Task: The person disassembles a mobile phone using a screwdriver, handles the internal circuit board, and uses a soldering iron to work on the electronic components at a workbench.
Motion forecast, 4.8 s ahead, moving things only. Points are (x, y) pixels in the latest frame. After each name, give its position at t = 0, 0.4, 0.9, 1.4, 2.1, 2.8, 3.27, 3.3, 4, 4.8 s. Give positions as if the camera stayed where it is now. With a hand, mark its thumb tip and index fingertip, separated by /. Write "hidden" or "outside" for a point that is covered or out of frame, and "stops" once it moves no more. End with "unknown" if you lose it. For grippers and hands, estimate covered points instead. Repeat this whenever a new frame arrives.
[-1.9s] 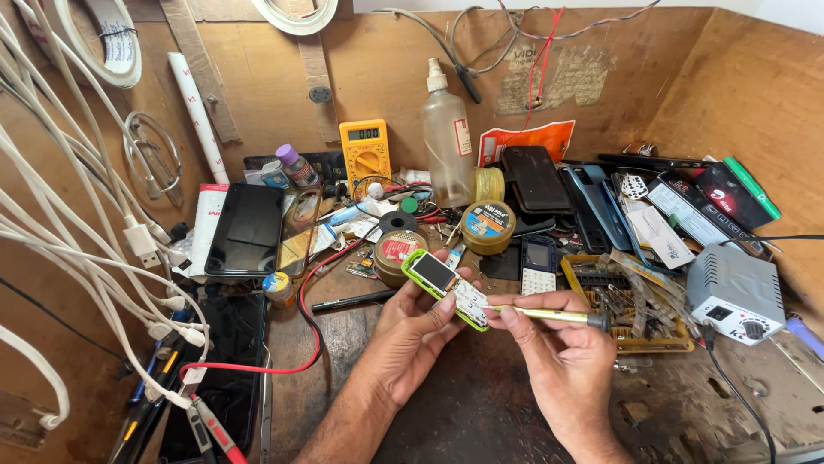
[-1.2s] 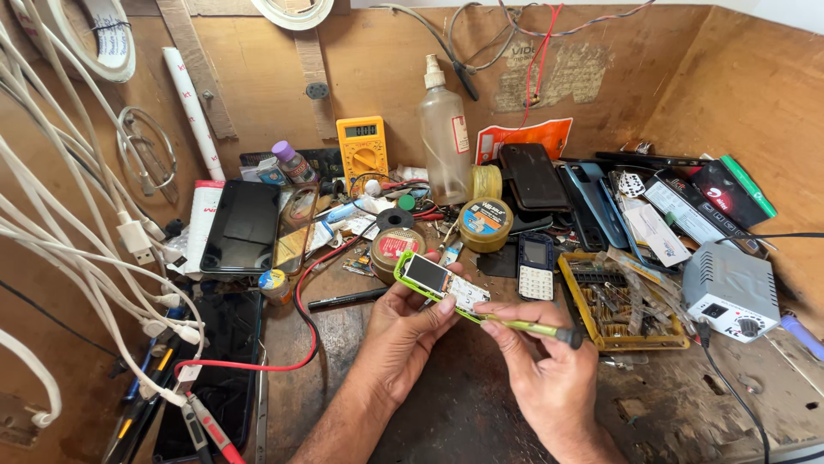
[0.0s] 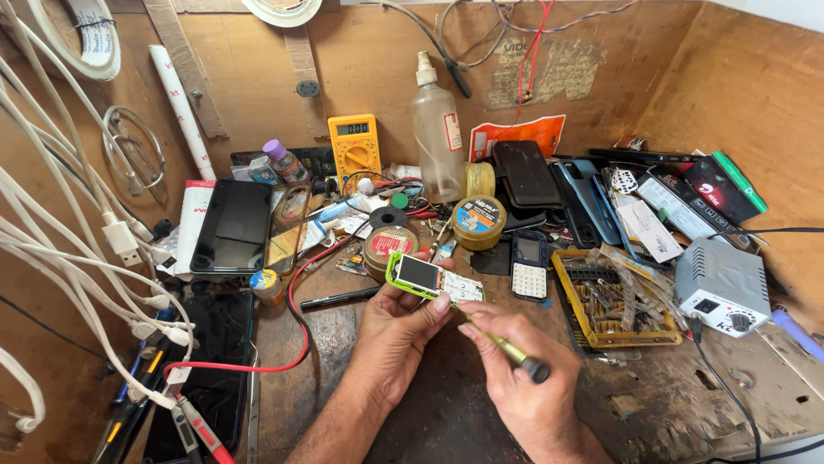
yellow-green screwdriver with black cap: (505, 347) (498, 360) (531, 323) (500, 356) (494, 368) (563, 305) (549, 311) (549, 311) (542, 300) (549, 291)
right hand: (472, 330)/(477, 322) (466, 332)/(476, 323) (490, 315)/(497, 312) (468, 331)/(480, 323) (462, 337)/(472, 326) (527, 295)/(531, 291) (511, 301)/(510, 294) (509, 302)/(510, 294) (526, 289)/(508, 290) (538, 278)/(520, 282)

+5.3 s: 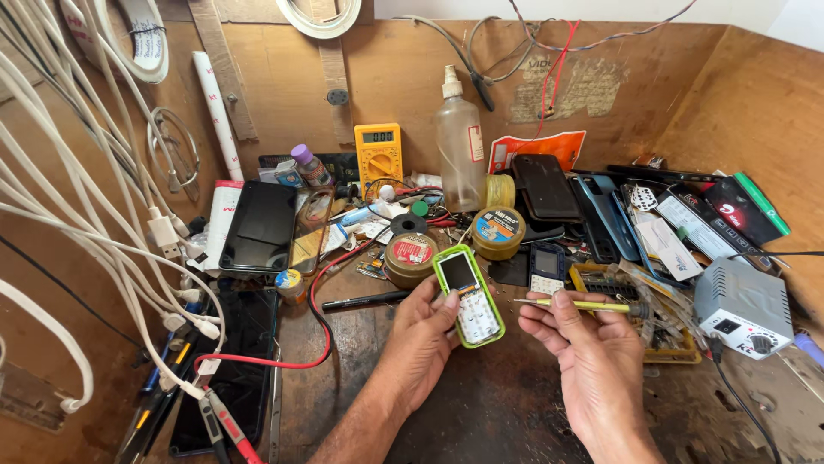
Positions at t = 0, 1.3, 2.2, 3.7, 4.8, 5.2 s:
lime green phone housing: (467, 296) (479, 333) stops
phone circuit board with screen: (467, 294) (471, 333) (471, 333) (465, 331) (461, 329) (457, 327)
yellow-green screwdriver with black cap: (586, 305) (546, 318) (547, 316) (539, 316) (549, 317) (542, 319)
left hand: (456, 292)/(467, 270) (501, 342)/(461, 268) (499, 341)/(459, 267) (490, 337)/(453, 270) (482, 335)/(461, 273) (474, 323)/(480, 277)
right hand: (564, 301)/(558, 297) (509, 315)/(508, 308) (516, 308)/(516, 300) (502, 318)/(504, 310) (516, 319)/(517, 309) (509, 317)/(510, 310)

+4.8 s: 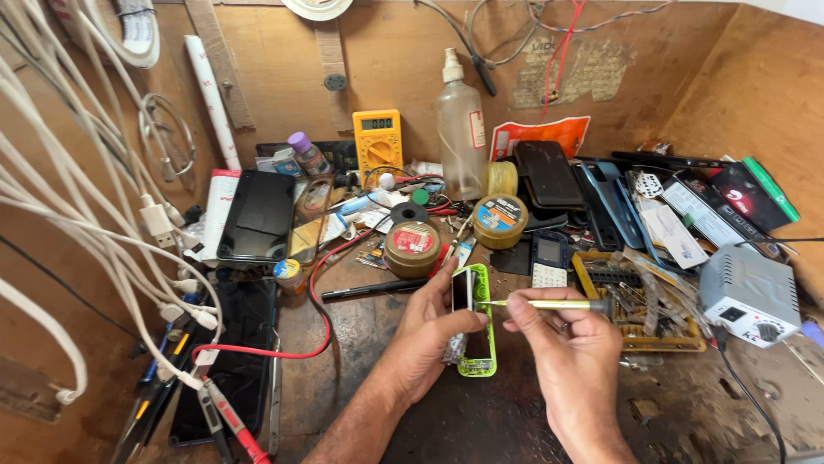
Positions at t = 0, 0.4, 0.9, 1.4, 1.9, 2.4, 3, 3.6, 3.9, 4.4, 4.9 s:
phone circuit board with screen: (460, 317) (456, 314) (444, 306) (450, 306) (461, 315) (467, 319) (465, 318) (463, 318) (465, 319) (462, 315) (459, 314)
yellow-green screwdriver with black cap: (550, 304) (542, 305) (556, 302) (522, 315) (550, 325) (552, 315) (525, 321) (515, 346) (513, 354) (518, 366) (516, 364)
left hand: (481, 323)/(460, 260) (473, 310)/(480, 264) (456, 297)/(470, 269) (462, 298)/(474, 263) (482, 324)/(463, 253) (491, 331)/(470, 255) (487, 327)/(475, 260) (480, 326)/(479, 261) (485, 329)/(482, 260) (481, 328)/(481, 258) (474, 321)/(478, 257)
right hand: (516, 306)/(517, 296) (508, 304)/(510, 298) (545, 294)/(534, 293) (500, 316)/(489, 331) (549, 296)/(520, 304) (524, 317)/(529, 297) (500, 318)/(503, 301) (491, 333)/(501, 315) (492, 340)/(499, 319) (492, 345)/(497, 323) (490, 346)/(494, 324)

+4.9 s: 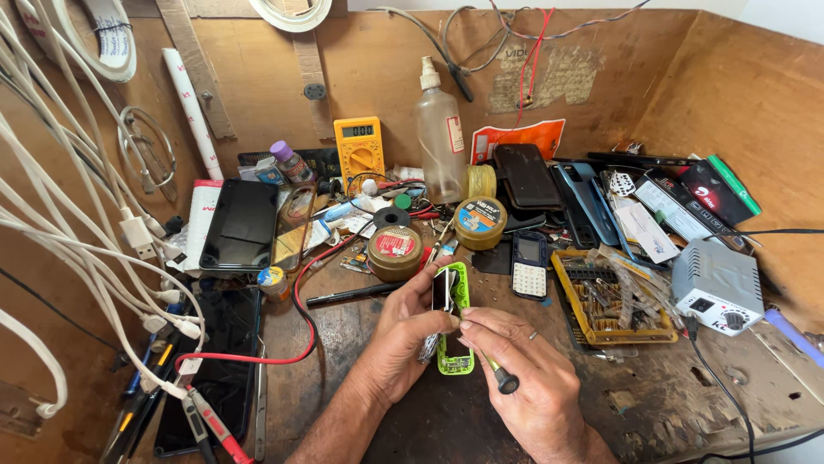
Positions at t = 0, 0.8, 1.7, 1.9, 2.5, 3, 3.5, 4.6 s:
lime green phone housing: (455, 318) (458, 320) (457, 320) (454, 320) (463, 320) (461, 302) (459, 298) (460, 308)
phone circuit board with screen: (438, 316) (443, 319) (440, 317) (438, 317) (459, 321) (461, 302) (470, 298) (476, 295)
yellow-green screwdriver with black cap: (492, 362) (499, 346) (503, 336) (526, 323) (557, 295) (520, 302) (504, 308) (506, 303)
left hand: (452, 322)/(456, 259) (460, 328)/(453, 259) (453, 320)/(457, 263) (459, 324)/(445, 261) (475, 311)/(435, 260) (441, 296)/(438, 261) (453, 293)/(440, 260) (455, 301)/(447, 252)
right hand: (466, 346)/(469, 324) (475, 333)/(481, 316) (481, 331)/(483, 313) (498, 319)/(502, 302) (551, 288)/(535, 289) (495, 301)/(499, 309) (460, 331)/(476, 312) (482, 305)/(476, 315)

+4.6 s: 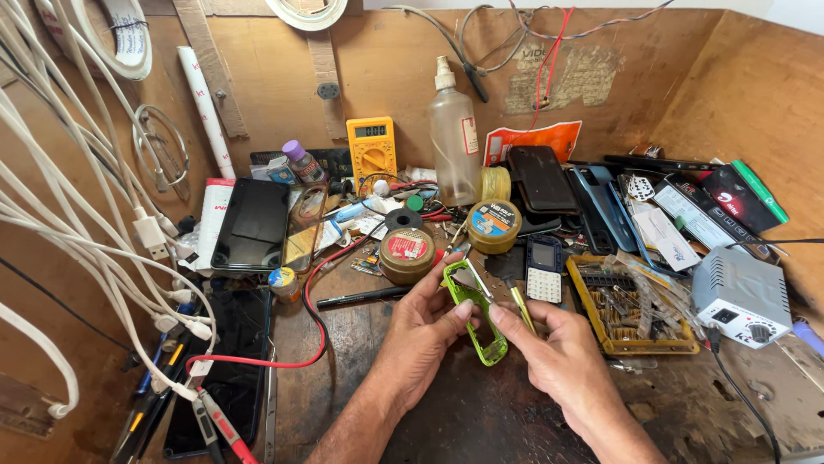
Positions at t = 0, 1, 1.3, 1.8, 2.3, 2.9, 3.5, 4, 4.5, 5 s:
phone circuit board with screen: (492, 300) (479, 285) (474, 278) (472, 270) (474, 267) (479, 266) (474, 271) stops
yellow-green screwdriver with black cap: (523, 309) (507, 309) (502, 328) (491, 315) (487, 310) (486, 310) (478, 321) (481, 312) (477, 307) (473, 318)
right hand: (498, 310)/(491, 321) (487, 309)/(497, 281) (479, 310)/(476, 281) (472, 308)/(468, 281) (475, 307)/(476, 283) (477, 293)/(481, 279) (468, 302)/(476, 283) (468, 303)/(470, 283) (468, 300)/(471, 274) (478, 315)/(466, 280)

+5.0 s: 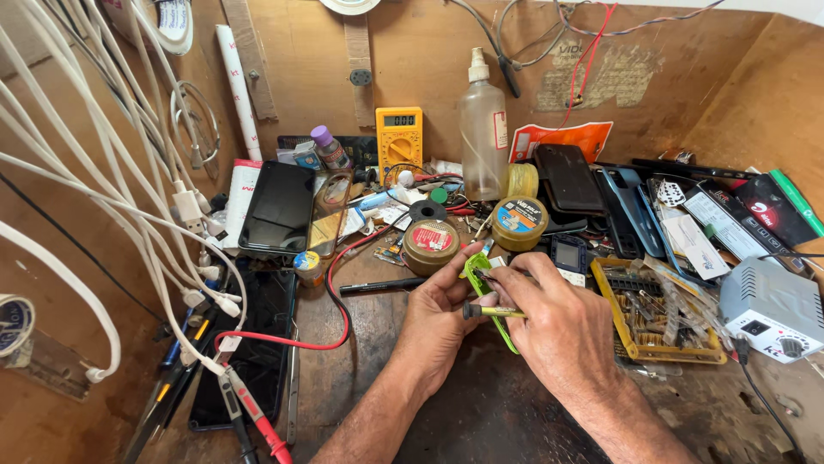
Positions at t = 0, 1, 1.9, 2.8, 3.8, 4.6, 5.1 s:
lime green phone housing: (492, 304) (494, 299) (494, 301) (477, 292) (474, 278) (464, 291) (465, 288)
phone circuit board with screen: (500, 266) (512, 286) (514, 288) (522, 292) (514, 336) (506, 328) (501, 324)
yellow-green screwdriver with black cap: (498, 312) (542, 315) (557, 303) (563, 288) (544, 294) (534, 291) (535, 292)
left hand: (494, 301)/(482, 245) (492, 290)/(477, 243) (494, 289)/(478, 245) (500, 290)/(489, 237) (466, 289)/(478, 279) (450, 296)/(460, 274) (451, 301)/(463, 273)
right hand: (503, 309)/(494, 273) (525, 312)/(527, 290) (523, 300)/(522, 296) (528, 292)/(534, 285) (514, 326)/(514, 322) (506, 323)/(513, 321) (505, 320)/(513, 316)

